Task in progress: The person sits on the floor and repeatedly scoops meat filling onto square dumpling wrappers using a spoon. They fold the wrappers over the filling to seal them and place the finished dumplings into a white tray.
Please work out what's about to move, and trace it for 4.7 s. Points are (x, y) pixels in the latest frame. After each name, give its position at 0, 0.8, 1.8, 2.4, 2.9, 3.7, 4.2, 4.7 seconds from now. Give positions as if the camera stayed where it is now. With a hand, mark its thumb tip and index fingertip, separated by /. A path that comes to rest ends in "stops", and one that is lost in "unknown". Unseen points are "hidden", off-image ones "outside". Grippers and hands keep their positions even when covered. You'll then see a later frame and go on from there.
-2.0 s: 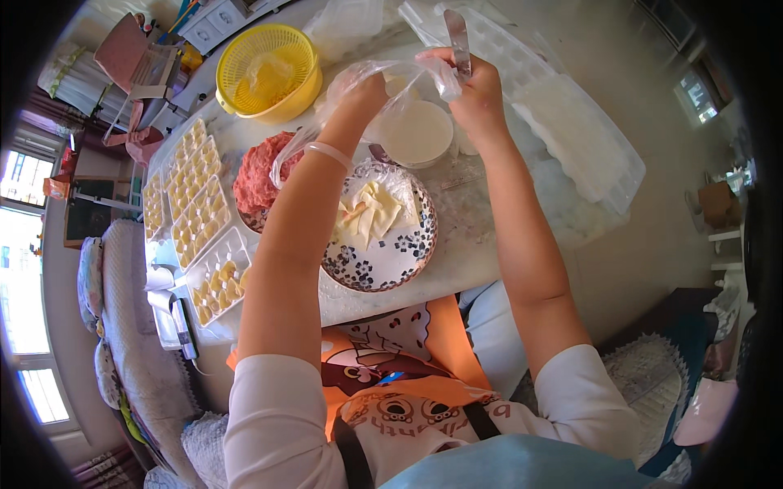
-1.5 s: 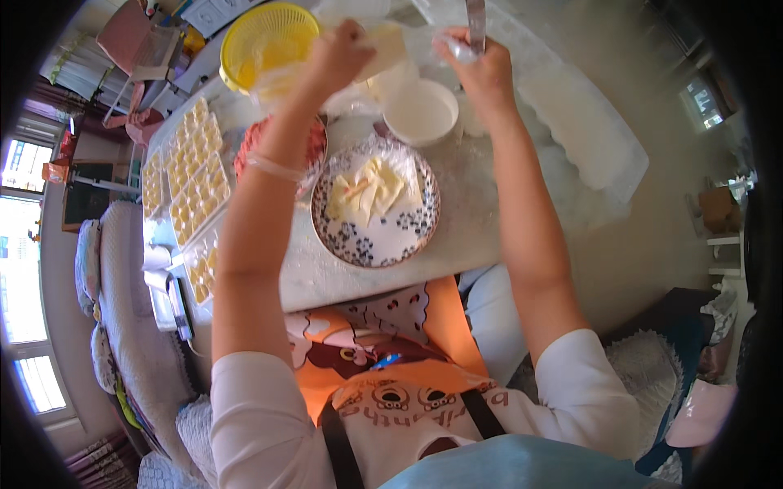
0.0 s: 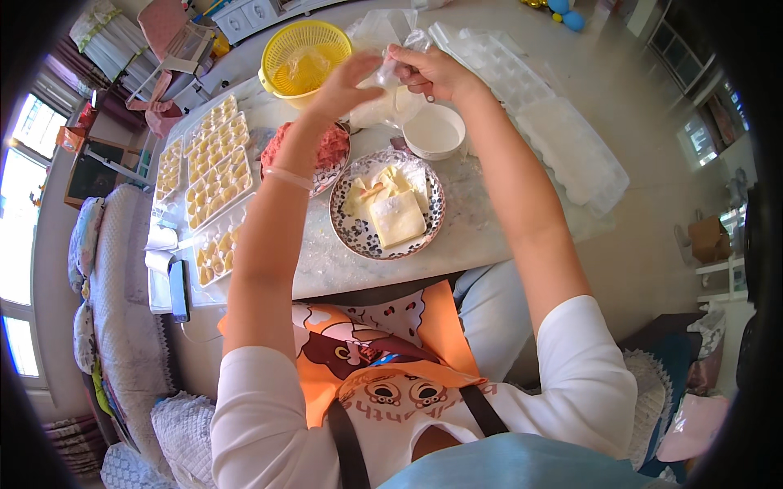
flat metal filling spatula: (414, 46) (433, 47) hidden (410, 172) (405, 181) (398, 195) (371, 172) (383, 168)
square dumpling wrapper: hidden hidden hidden (394, 214) (367, 206) (386, 221) (376, 210) (383, 205)
left hand: (377, 75)/(377, 59) (343, 65)/(343, 69) (303, 222)/(315, 212) (360, 215)/(387, 217) (339, 191)/(374, 178) (369, 192)/(392, 195) (370, 205)/(381, 200) (374, 202)/(381, 195)
right hand: (389, 51)/(385, 68) (418, 66)/(431, 63) (395, 228)/(404, 221) (397, 206)/(401, 203) (389, 221)/(399, 220) (382, 207)/(389, 191) (378, 194)/(383, 183) (384, 180)/(390, 176)

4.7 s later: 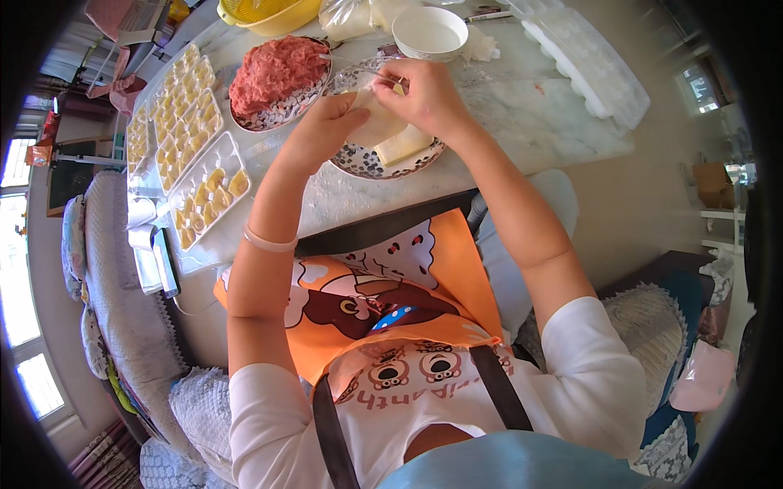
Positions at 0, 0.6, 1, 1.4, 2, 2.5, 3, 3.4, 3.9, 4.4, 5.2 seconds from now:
flat metal filling spatula: (373, 73) hidden hidden hidden (403, 82) (405, 85) (388, 58) (396, 52) (396, 55) (399, 50) (330, 80)
square dumpling wrapper: (377, 117) (346, 96) (347, 105) (351, 106) (373, 111) (377, 108) (376, 105) (383, 104) (388, 113) (354, 115) (293, 148)
left hand: (366, 115)/(374, 109) (325, 90)/(344, 78) (323, 98)/(342, 85) (327, 100)/(346, 86) unknown
right hand: (376, 87)/(382, 83) (380, 89)/(388, 87) (388, 96)/(396, 96) (389, 90)/(401, 92) (384, 91)/(391, 87) (387, 83)/(391, 79) (384, 88)/(388, 87) (388, 86)/(390, 86) (389, 79)/(390, 76) (401, 71)/(405, 65) (348, 81)/(344, 74)

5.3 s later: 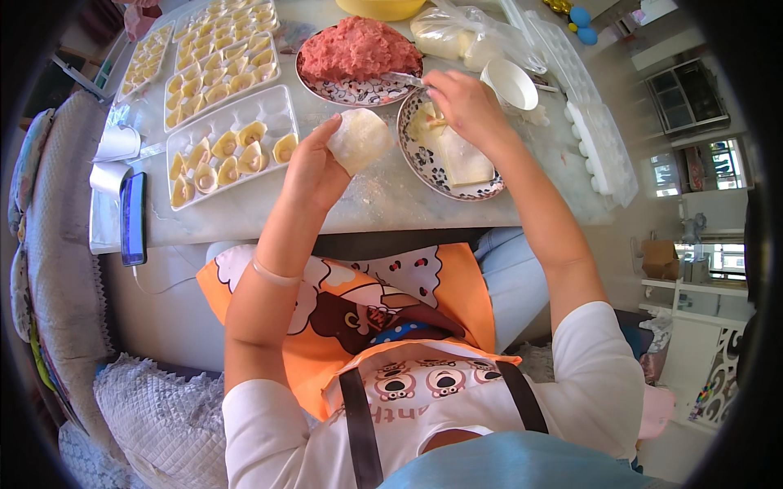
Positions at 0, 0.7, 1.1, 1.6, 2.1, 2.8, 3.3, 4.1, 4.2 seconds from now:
flat metal filling spatula: (415, 81) (409, 72) (415, 80) (404, 95) (376, 124) (373, 140) (523, 74) (428, 118) (415, 128)
square dumpling wrapper: (360, 139) (358, 139) (357, 142) (359, 132) (360, 138) (352, 133) (351, 131) (380, 152) (382, 153)
left hand: (335, 118)/(358, 113) (336, 119)/(359, 113) (339, 124)/(358, 119) (334, 112)/(365, 101) (322, 110)/(359, 106) (301, 109)/(356, 107) (306, 107)/(362, 103) (316, 104)/(392, 115) (317, 105)/(396, 119)
right hand: (434, 92)/(432, 83) (428, 73)/(428, 72) (433, 75)/(434, 75) (421, 91)/(419, 95) (412, 140)/(394, 127) (422, 149)/(395, 137) (543, 91)/(535, 81) (478, 135)/(460, 117) (459, 145)/(439, 129)

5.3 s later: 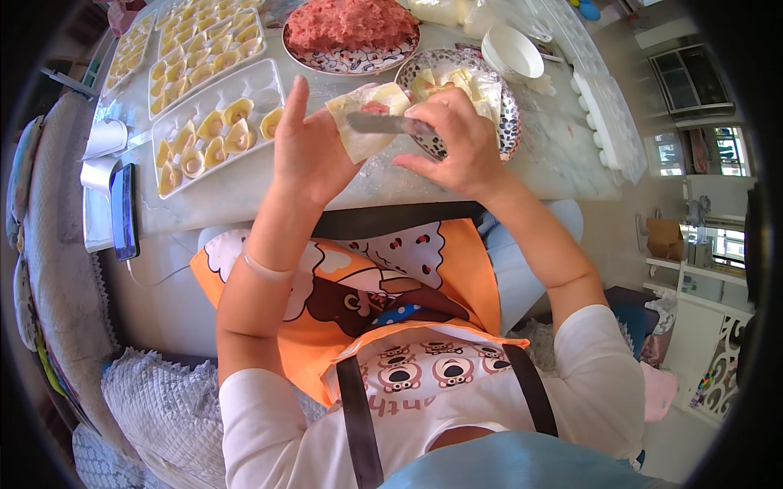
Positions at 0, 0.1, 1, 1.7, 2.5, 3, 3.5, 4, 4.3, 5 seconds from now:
flat metal filling spatula: (390, 125) (383, 135) (422, 73) (406, 93) (415, 88) (443, 66) (436, 67) (442, 65) (455, 64) (521, 45)
square dumpling wrapper: (369, 117) (371, 119) (396, 123) (397, 126) (404, 128) (400, 106) (399, 109) (397, 118) (398, 109) (364, 118)
left hand: (294, 75)/(383, 80) (305, 82)/(381, 92) (387, 122)/(409, 99) (389, 124)/(388, 125) (381, 113)/(384, 126) (398, 125)/(404, 128) (406, 131)/(401, 127) (390, 122)/(389, 127) (366, 102)/(383, 113) (347, 107)/(364, 97)
right hand: (402, 157)/(412, 113) (401, 151)/(407, 119) (410, 119)/(423, 107) (406, 126)/(412, 127) (407, 121)/(418, 128) (407, 104)/(412, 112) (405, 104)/(406, 113) (409, 97)/(411, 103) (417, 89)/(413, 100) (527, 64)/(520, 54)

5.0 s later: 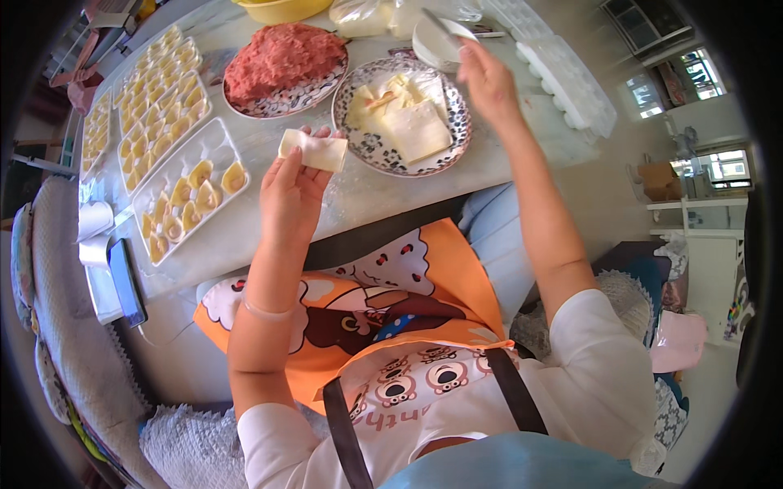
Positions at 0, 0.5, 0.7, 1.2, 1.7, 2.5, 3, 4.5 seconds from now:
flat metal filling spatula: (450, 33) (472, 40) (482, 32) (429, 67) (379, 95) (329, 116) (311, 160) (319, 104)
square dumpling wrapper: (313, 150) (319, 153) (323, 152) (328, 150) (329, 151) (324, 137) hidden (314, 143)
left hand: (293, 145)/(310, 130) (307, 150)/(317, 132) (313, 151)/(321, 130) (320, 151)/(330, 128) (318, 150)/(330, 125) (315, 150)/(317, 124) (327, 150)/(335, 135) (322, 143)/(306, 123)
right hand: (460, 51)/(454, 42) (487, 47)/(484, 45) (495, 38)/(490, 33) (459, 75)/(440, 59) (389, 113)/(383, 93) (340, 140)/(343, 132) (346, 149)/(334, 143) (328, 133)/(335, 129)

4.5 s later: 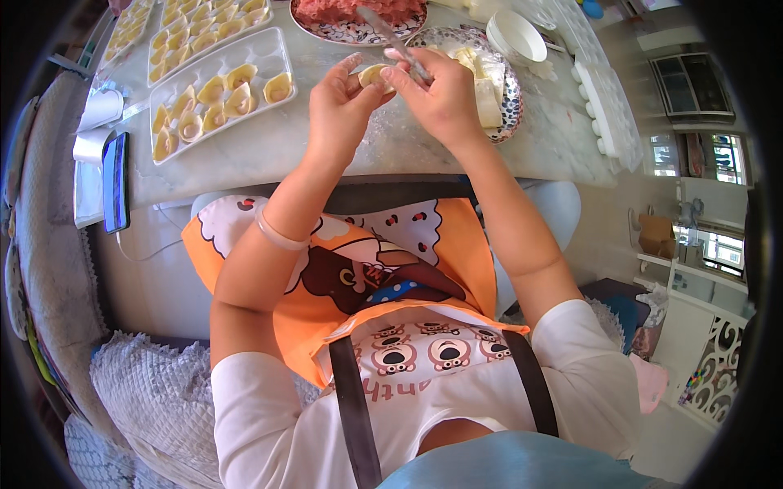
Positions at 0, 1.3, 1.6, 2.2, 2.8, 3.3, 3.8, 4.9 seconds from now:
flat metal filling spatula: (394, 43) (460, 86) (452, 96) (453, 106) (495, 63) (412, 21) (396, 25) (410, 28)
square dumpling wrapper: (374, 78) hidden (267, 65) stops
square dumpling wrapper: hidden hidden hidden hidden (466, 104) (360, 78) (350, 80) (342, 85)
left hand: (383, 81)/(366, 60) (266, 47)/(255, 36) (358, 78)/(360, 64) (442, 124)/(444, 115) (449, 99)/(450, 106) (342, 56)/(375, 49) (325, 55)/(361, 49) (315, 59)/(344, 57)
right hand: (394, 72)/(400, 72) (464, 114)/(468, 108) (464, 115)/(470, 110) (459, 114)/(464, 109) (484, 88)/(478, 89) (440, 40)/(429, 24) (422, 30)/(409, 22) (431, 24)/(417, 21)

